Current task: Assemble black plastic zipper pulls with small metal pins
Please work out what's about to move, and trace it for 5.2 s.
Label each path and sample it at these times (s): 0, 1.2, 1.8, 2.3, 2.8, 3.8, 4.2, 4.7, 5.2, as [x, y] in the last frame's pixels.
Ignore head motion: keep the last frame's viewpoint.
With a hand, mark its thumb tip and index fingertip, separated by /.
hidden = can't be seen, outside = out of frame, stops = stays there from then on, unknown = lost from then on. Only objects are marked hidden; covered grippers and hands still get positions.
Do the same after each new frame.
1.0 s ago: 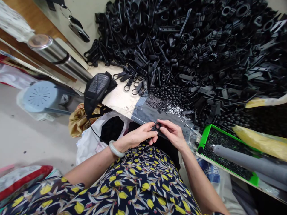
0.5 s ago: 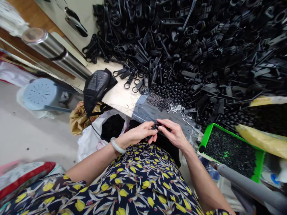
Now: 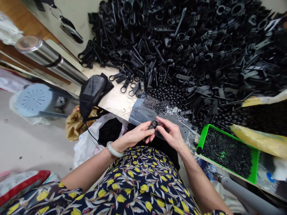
black plastic ring pull: [152, 126] [144, 111] [144, 116] [147, 118] [148, 119] [152, 128] stops
left hand: [158, 130]/[156, 130] [149, 111]/[147, 115] [155, 116]/[150, 120] [157, 120]/[152, 123] [160, 119]/[155, 123] [154, 122]/[161, 125] [154, 124]/[156, 130] [154, 127]/[154, 132] [155, 127]/[156, 132]
right hand: [159, 126]/[157, 118] [161, 116]/[159, 116] [158, 119]/[156, 119] [159, 122]/[156, 122] [161, 122]/[159, 120] [163, 125]/[162, 123] [157, 128]/[154, 125] stops

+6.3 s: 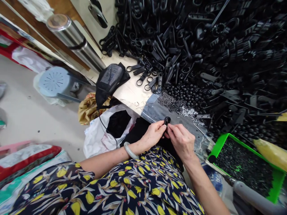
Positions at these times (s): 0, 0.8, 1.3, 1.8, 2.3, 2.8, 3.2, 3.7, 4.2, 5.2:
black plastic ring pull: [166, 123] [164, 123] [165, 122] [166, 116] [164, 117] [168, 115] [169, 120] [171, 114] [174, 122] [174, 129]
flat black plastic cover piece: hidden hidden hidden hidden hidden [236, 100] [202, 103] [210, 104] [175, 127] hidden
left hand: [169, 126]/[171, 129] [169, 128]/[170, 127] [170, 127]/[168, 125] [172, 120]/[170, 119] [171, 120]/[169, 119] [175, 118]/[171, 117] [172, 115]/[175, 115] [176, 116]/[173, 108] [177, 124]/[180, 117] [177, 136]/[178, 134]
right hand: [169, 128]/[168, 126] [170, 131]/[166, 130] [167, 132]/[164, 129] [224, 87]/[222, 83] [219, 86]/[217, 80] [237, 100]/[238, 93] [203, 105]/[201, 100] [208, 110]/[206, 100] [177, 132]/[177, 122] [174, 133]/[173, 125]

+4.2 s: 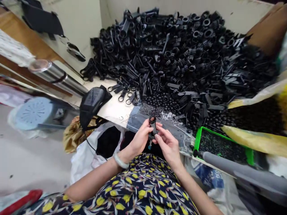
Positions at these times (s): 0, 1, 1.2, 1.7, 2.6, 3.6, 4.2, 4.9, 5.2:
black plastic ring pull: [153, 127] [154, 133] [153, 136] [142, 127] [149, 125] [157, 129] [151, 142] [151, 126] [151, 126]
left hand: [154, 128]/[157, 122] [157, 139]/[159, 137] [154, 143]/[156, 142] [145, 128]/[148, 122] [147, 129]/[152, 125] [152, 144]/[151, 127] [156, 150]/[163, 137] [154, 109]/[155, 107] [158, 106]/[159, 106]
right hand: [157, 136]/[157, 126] [153, 137]/[153, 130] [152, 137]/[151, 131] [145, 140]/[149, 131] [150, 132]/[148, 131] [154, 132]/[150, 127] [150, 146]/[149, 146] [154, 129]/[152, 125] [161, 130]/[159, 124]

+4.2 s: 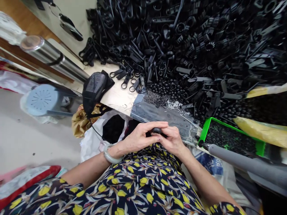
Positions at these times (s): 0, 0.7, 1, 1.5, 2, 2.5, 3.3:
black plastic ring pull: [156, 131] [155, 115] [156, 115] [163, 117] [163, 119] [161, 119] [160, 121]
grey electric screwdriver: [249, 165] [249, 165] [249, 165] [249, 165] [249, 165] [249, 165] [269, 180]
left hand: [161, 139]/[168, 126] [159, 97]/[160, 94] [163, 94]/[164, 93] [165, 121]/[168, 119] stops
right hand: [154, 135]/[153, 135] [158, 118]/[156, 114] [166, 119]/[164, 113] [167, 112]/[164, 112] [171, 114]/[170, 114] [168, 119]/[167, 119] [227, 161]/[249, 152]

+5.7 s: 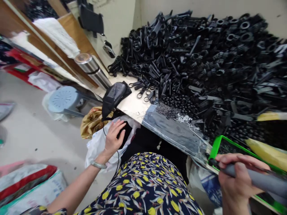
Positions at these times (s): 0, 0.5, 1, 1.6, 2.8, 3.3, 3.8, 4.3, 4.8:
black plastic ring pull: [149, 97] [149, 97] [155, 99] [164, 120] [165, 131] [163, 135] [167, 135] [167, 136] [168, 140]
left hand: [123, 129]/[127, 124] [144, 97]/[151, 100] [153, 98]/[153, 96] [170, 124]/[167, 119] [165, 137]/[172, 132] [168, 141]/[171, 137] [171, 140]/[173, 137] [173, 139]/[174, 137] [173, 143]/[173, 143]

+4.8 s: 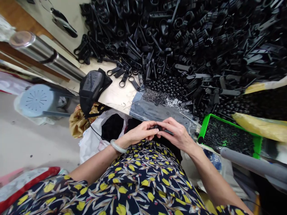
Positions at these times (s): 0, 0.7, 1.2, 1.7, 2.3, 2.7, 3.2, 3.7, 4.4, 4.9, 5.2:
black plastic ring pull: [157, 128] [158, 126] [157, 118] [154, 118] [151, 125] [147, 104] [146, 101] [149, 105] [148, 110] [148, 114] [149, 114]
left hand: [161, 131]/[163, 129] [162, 124]/[162, 126] [155, 120]/[163, 109] [158, 124]/[158, 118] [156, 129]/[154, 127] [148, 105]/[147, 104] [147, 103]/[149, 101] [159, 103]/[157, 108] [159, 109]/[156, 114] [160, 114]/[156, 117] [161, 113]/[157, 118]
right hand: [161, 132]/[155, 123] [161, 129]/[157, 120] [159, 115]/[157, 113] [159, 115]/[156, 112] [156, 123]/[152, 117] [167, 105]/[167, 107] [167, 106]/[166, 108] [163, 108]/[162, 108] [161, 113]/[158, 113] [161, 119]/[156, 117] [162, 118]/[158, 115]

